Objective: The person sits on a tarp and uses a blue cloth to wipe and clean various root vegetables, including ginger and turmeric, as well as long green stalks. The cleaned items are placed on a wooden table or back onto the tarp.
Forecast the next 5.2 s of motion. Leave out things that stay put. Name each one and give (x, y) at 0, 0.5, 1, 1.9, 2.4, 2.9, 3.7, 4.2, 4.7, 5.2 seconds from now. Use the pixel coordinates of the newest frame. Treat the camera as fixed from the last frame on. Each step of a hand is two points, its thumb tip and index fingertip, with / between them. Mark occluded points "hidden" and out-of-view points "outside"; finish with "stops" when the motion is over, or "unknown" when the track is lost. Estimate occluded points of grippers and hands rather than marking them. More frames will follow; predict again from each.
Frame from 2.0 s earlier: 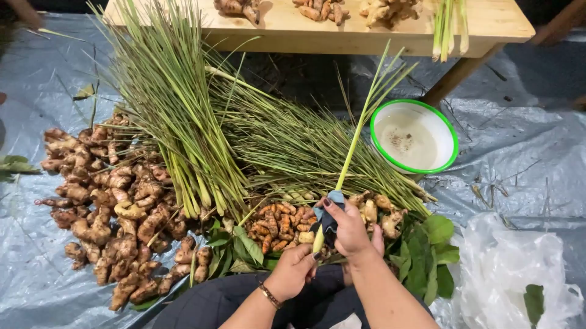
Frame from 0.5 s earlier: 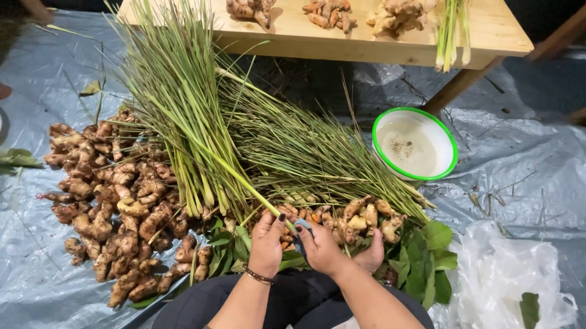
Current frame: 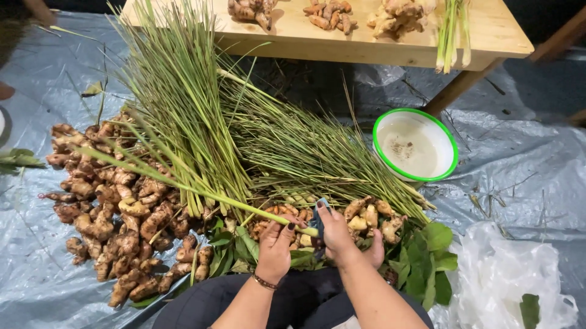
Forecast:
blue cloth: (319, 219) (333, 212) (344, 209) (373, 203) (392, 206) (409, 205) (341, 212) (385, 205) (396, 201) (320, 224)
trimmed lemongrass stalk: (201, 191) (352, 176) (342, 222) (354, 223) (364, 223) (367, 224) (341, 211) (365, 232) (367, 228) (340, 167)
left hand: (292, 225)/(298, 223) (324, 250)/(327, 259) (324, 258)/(328, 273) (325, 265)/(326, 280) (324, 268)/(322, 284) (317, 271)/(313, 283) (317, 257)/(317, 270) (327, 277)/(324, 291) (324, 272)/(322, 283) (303, 247)/(309, 260)
right hand: (323, 206)/(316, 216) (340, 201)/(332, 193) (357, 187)/(348, 193) (379, 182)/(374, 191) (411, 181)/(404, 186) (437, 188)/(431, 184) (345, 200)/(341, 198) (403, 183)/(395, 186) (417, 184)/(406, 182) (319, 215)/(313, 218)

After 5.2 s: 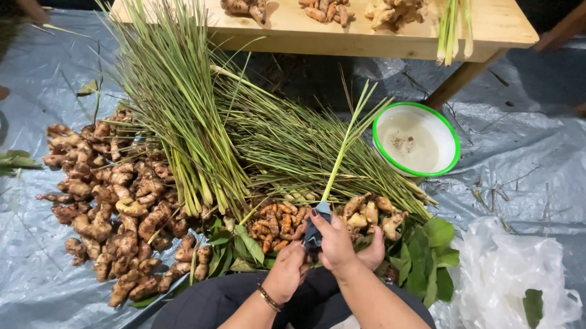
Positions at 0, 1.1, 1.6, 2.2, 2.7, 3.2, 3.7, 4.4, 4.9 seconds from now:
blue cloth: (317, 224) (353, 209) (362, 203) (331, 221) (316, 224) (290, 247) (310, 230) (323, 216) (295, 233)
trimmed lemongrass stalk: (337, 164) (334, 244) (329, 258) (340, 219) (315, 230) (191, 208) (198, 187) (170, 183) (211, 163)
left hand: (300, 247)/(307, 260) (299, 317)/outside unknown
right hand: (316, 214)/(310, 218) (365, 184)/(354, 190) (379, 178)/(367, 190) (348, 200)/(331, 193) (302, 228)/(300, 229) (286, 259)/(292, 253) (300, 240)/(294, 225) (328, 202)/(315, 195) (288, 239)/(293, 242)

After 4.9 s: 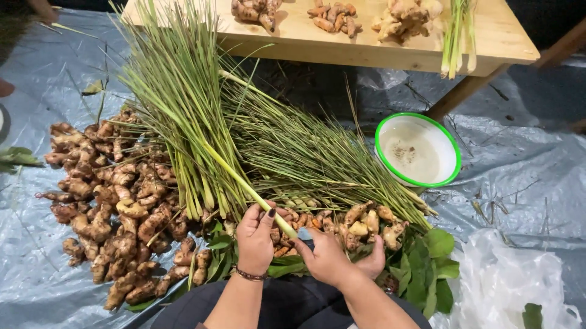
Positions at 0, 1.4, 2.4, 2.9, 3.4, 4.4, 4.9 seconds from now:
blue cloth: (305, 237) (308, 223) (379, 193) (426, 188) (306, 228) (388, 199) (429, 196)
trimmed lemongrass stalk: (224, 164) (253, 159) (370, 205) (378, 196) (312, 163) (373, 220) (383, 237)
left hand: (271, 213)/(274, 204) (295, 225)/(296, 215) (337, 281)/(338, 283) (328, 280)/(325, 290) (304, 253)/(311, 254) (339, 306)/(337, 310) (320, 319)/(316, 316)
right hand: (298, 242)/(302, 246) (315, 231)/(307, 215) (380, 198)/(390, 189) (430, 192)/(425, 182) (305, 236)/(302, 218) (386, 198)/(386, 192) (431, 190)/(432, 184)

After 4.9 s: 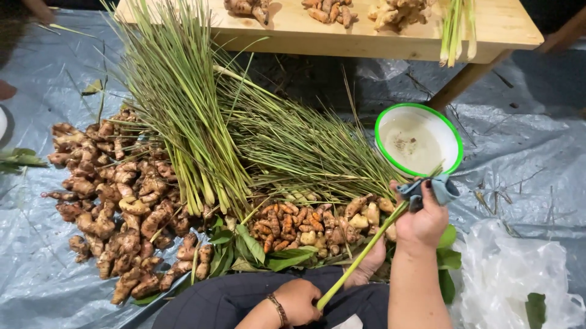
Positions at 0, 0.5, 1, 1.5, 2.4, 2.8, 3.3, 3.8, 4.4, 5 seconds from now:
blue cloth: (426, 191) (360, 200) (334, 215) (313, 228) (309, 238) (302, 238) (310, 230) (312, 228) (336, 210) (318, 220)
trimmed lemongrass stalk: (380, 233) (353, 198) (346, 147) (313, 127) (143, 172) (187, 166) (237, 131) (245, 129) (337, 155) (269, 135)
left hand: (318, 316)/(314, 312) (324, 290)/(323, 289) (316, 269)/(325, 259) (312, 245)/(315, 247) (223, 213)/(236, 209) (261, 215)/(268, 207) (294, 229)/(298, 206) (284, 220)/(292, 212) (322, 260)/(328, 257) (297, 234)/(302, 226)
right hand: (428, 185)/(428, 179) (356, 199)/(349, 185) (332, 218)/(331, 204) (307, 234)/(301, 219) (319, 254)/(298, 230) (304, 251)/(294, 233) (303, 238)/(300, 221) (325, 244)/(307, 220) (333, 214)/(333, 199) (315, 233)/(312, 216)

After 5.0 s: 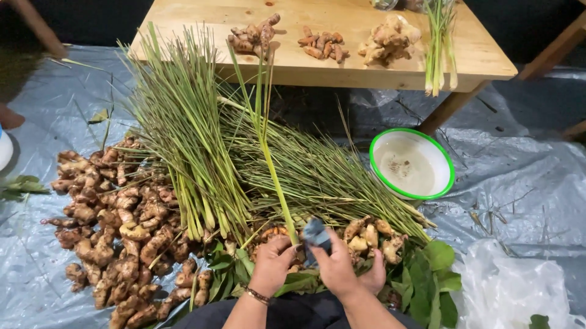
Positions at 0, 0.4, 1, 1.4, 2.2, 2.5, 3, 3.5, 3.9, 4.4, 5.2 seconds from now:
blue cloth: (315, 236) (323, 237) (359, 233) (391, 226) (338, 237) (324, 252) (325, 246) (313, 253) (298, 259) (308, 249) (419, 151)
trimmed lemongrass stalk: (267, 155) (331, 180) (357, 241) (371, 255) (347, 223) (327, 205) (346, 168) (303, 153) (223, 180) (193, 185) (449, 48)
left hand: (295, 250)/(300, 243) (318, 279)/(319, 278) outside/(317, 326) outside (314, 325)/(317, 319) (327, 303)/(328, 303) (318, 276)/(325, 269) (307, 273)/(314, 261) (275, 238)/(283, 231) (270, 238)/(271, 223) (282, 239)/(289, 233)
right hand: (313, 248)/(310, 232) (327, 235)/(322, 211) (364, 223)/(357, 212) (404, 215)/(396, 204) (344, 225)/(338, 203) (325, 241)/(316, 235) (327, 236)/(319, 231) (311, 250)/(303, 236) (304, 271)/(288, 253) (300, 258)/(296, 248) (435, 136)/(431, 134)

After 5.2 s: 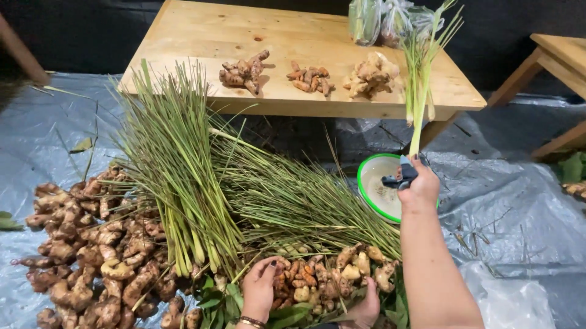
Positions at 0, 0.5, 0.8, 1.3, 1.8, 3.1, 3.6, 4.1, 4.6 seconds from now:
blue cloth: (403, 174) (400, 143) (400, 140) (404, 165) (373, 223) (296, 258) (290, 267) (325, 259) (320, 271)
trimmed lemongrass stalk: (425, 82) (412, 83) (405, 80) (399, 86) stops
small turmeric root: hidden hidden hidden hidden hidden (293, 283) (283, 279) (298, 278) (307, 283)
left hand: (271, 266)/(279, 259) (271, 267)/(278, 261) (271, 269)/(278, 261) (272, 263)/(278, 257) (249, 256)/(246, 248) (299, 289)/(299, 281) (289, 283)/(295, 275) (299, 287)/(296, 276) (305, 298)/(307, 279)
right hand: (417, 160)/(412, 158) (414, 126)/(412, 128) (412, 123)/(408, 125) (429, 157)/(419, 153) (394, 207)/(387, 209) (304, 268)/(298, 248) (287, 280)/(282, 261) (333, 242)/(326, 236) (313, 255)/(310, 257)

